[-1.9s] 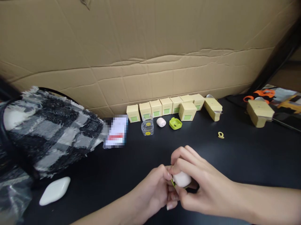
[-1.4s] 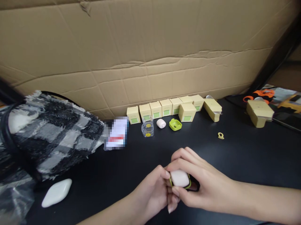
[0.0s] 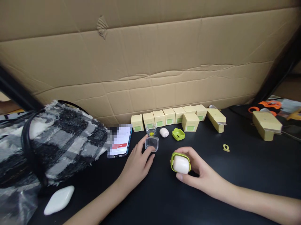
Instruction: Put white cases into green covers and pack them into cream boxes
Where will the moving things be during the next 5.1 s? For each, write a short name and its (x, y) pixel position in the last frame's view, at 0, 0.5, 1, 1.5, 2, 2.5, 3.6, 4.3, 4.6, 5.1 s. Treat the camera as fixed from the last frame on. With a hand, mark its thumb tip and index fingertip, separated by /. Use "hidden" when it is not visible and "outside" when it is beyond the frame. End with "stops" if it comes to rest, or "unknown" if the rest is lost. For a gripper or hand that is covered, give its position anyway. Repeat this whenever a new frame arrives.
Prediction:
white earbud case: (181, 164) (185, 155) (176, 167) hidden hidden hidden hidden hidden hidden hidden
green cover with yellow loop: (180, 162) (186, 149) (179, 158) (180, 174) (179, 177) (178, 178) (172, 168) (172, 172) stops
clear plastic base with smiley sticker: (151, 144) (177, 180) (179, 182) (176, 186) (175, 185) (175, 186) (174, 179) (173, 183) stops
cream box with green label: (216, 119) (216, 119) (216, 119) (216, 119) (216, 119) (216, 119) (219, 114) (155, 144) (153, 140) (154, 131)
left hand: (152, 154)/(156, 153) (175, 196)/(174, 171) (177, 200)/(177, 174) (177, 195)/(175, 171) (175, 194)/(174, 170) (176, 194)/(174, 170) (172, 185)/(169, 160) (147, 147)/(155, 140) (143, 142)/(154, 138) (151, 135)/(155, 130)
right hand: (177, 174)/(176, 156) (182, 161)/(182, 145) (185, 166)/(180, 156) (190, 186)/(182, 178) (189, 190)/(179, 181) (187, 191)/(179, 187) (216, 113)/(221, 108) (179, 173)/(166, 167) (181, 165)/(182, 137) (185, 161)/(182, 143)

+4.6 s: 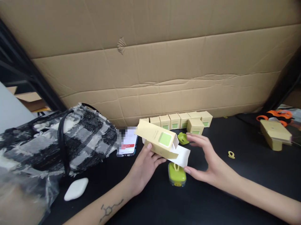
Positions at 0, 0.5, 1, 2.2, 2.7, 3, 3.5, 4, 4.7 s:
cream box with green label: (160, 141) (161, 133) (171, 138) (170, 134) (170, 135) (171, 136) (171, 137) (172, 138) (173, 142)
left hand: (151, 141)/(161, 139) (158, 136)/(162, 132) (165, 140)/(170, 132) (172, 158)/(166, 129) (173, 160)/(167, 129) (173, 157)/(168, 132) (171, 157)/(167, 134) (171, 154)/(168, 136) (169, 153)/(163, 129)
right hand: (186, 165)/(187, 139) (189, 161)/(186, 144) (181, 152)/(175, 138) (183, 155)/(176, 140) (184, 156)/(169, 153) (183, 155)/(172, 150) (183, 153)/(179, 151) (183, 152)/(179, 147) (184, 156)/(180, 156)

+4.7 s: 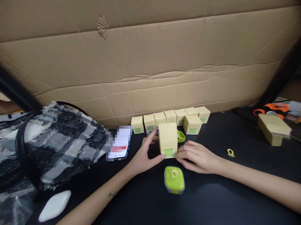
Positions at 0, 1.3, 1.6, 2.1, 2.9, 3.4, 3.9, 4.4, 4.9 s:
green cover with yellow loop: (174, 178) (181, 128) (174, 140) (176, 146) (175, 154) hidden hidden hidden hidden
clear plastic base with smiley sticker: (174, 191) (172, 130) (165, 140) (170, 151) hidden hidden hidden hidden hidden
cream box with green label: (168, 144) (176, 160) (177, 163) (177, 166) (179, 165) (177, 161) stops
left hand: (164, 156)/(158, 129) (171, 169)/(161, 148) (172, 170)/(162, 148) (172, 171)/(163, 149) (170, 171)/(165, 144) (169, 170)/(174, 147) (170, 167)/(166, 141) (170, 167)/(172, 144) (170, 168)/(171, 146)
right hand: (180, 159)/(177, 160) (182, 137)/(183, 123) (178, 151)/(174, 134) (179, 155)/(176, 142) (181, 156)/(172, 144) (183, 152)/(177, 141) (180, 148)/(173, 141) (181, 148)/(173, 142) (177, 168)/(171, 149)

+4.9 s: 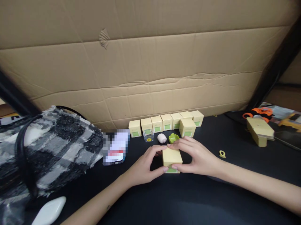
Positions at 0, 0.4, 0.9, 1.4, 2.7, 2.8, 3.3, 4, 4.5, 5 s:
cream box with green label: (172, 160) (202, 101) (207, 117) stops
small yellow loop: (222, 154) (222, 154) (222, 154) (223, 153) (183, 170) (183, 169) (178, 163) (176, 163) hidden hidden
green cover: (174, 138) (174, 138) (174, 138) (174, 138) (173, 157) (173, 158) (174, 163) (174, 162) (175, 162) (175, 165)
left hand: (166, 170)/(167, 148) (164, 167)/(159, 140) (164, 167)/(161, 142) (165, 167)/(168, 156) (174, 170)/(170, 149) (174, 168)/(171, 151) (177, 175)/(175, 155) (177, 173)/(175, 155) (176, 172)/(177, 153) (169, 172)/(170, 168)
right hand: (173, 169)/(167, 151) (203, 106)/(201, 94) (202, 113)/(199, 110) (221, 155)/(215, 148) (187, 169)/(185, 171) (186, 169)/(184, 171) (181, 167)/(178, 167) (180, 168)/(174, 167) (178, 166)/(176, 170) (179, 183)/(176, 150)

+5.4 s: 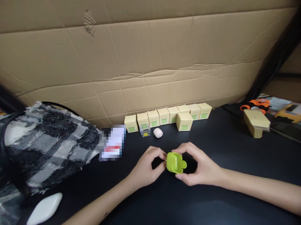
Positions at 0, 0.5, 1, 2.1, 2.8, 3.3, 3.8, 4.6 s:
green cover: (175, 162) (176, 167) (167, 154) (166, 166) (167, 169) (171, 175) (164, 165) (169, 169)
white earbud case: (158, 133) (158, 133) (158, 133) (169, 158) (170, 163) (172, 170) (164, 167) (171, 171)
left hand: (166, 162)/(165, 166) (166, 164)/(165, 166) (168, 155)/(173, 153) (161, 157)/(172, 164) (164, 159)/(174, 167) (164, 167)/(172, 174) (176, 174)/(172, 166) (186, 186)/(176, 172)
right hand: (179, 172)/(175, 157) (179, 175)/(177, 160) (170, 155)/(162, 142) (175, 164)/(165, 156) (171, 170)/(162, 159) (173, 174)/(163, 168) (176, 175)/(171, 172) (181, 177)/(179, 180)

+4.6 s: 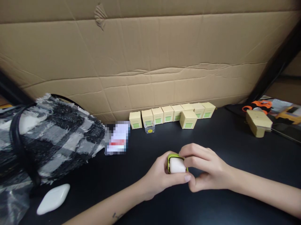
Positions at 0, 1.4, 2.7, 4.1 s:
small yellow loop: hidden (193, 139) (175, 152) (168, 138)
green cover: (176, 162) (184, 142) (174, 155) (169, 140)
white earbud case: (177, 165) (177, 141) hidden hidden
clear plastic base with smiley sticker: (150, 128) (170, 151) (169, 158) (170, 147)
left hand: (194, 178)/(182, 165) (174, 159)/(169, 146) (180, 165)/(168, 144) (173, 150)/(164, 135)
right hand: (188, 170)/(187, 172) (184, 151)/(184, 133) (176, 163)/(168, 152) unknown

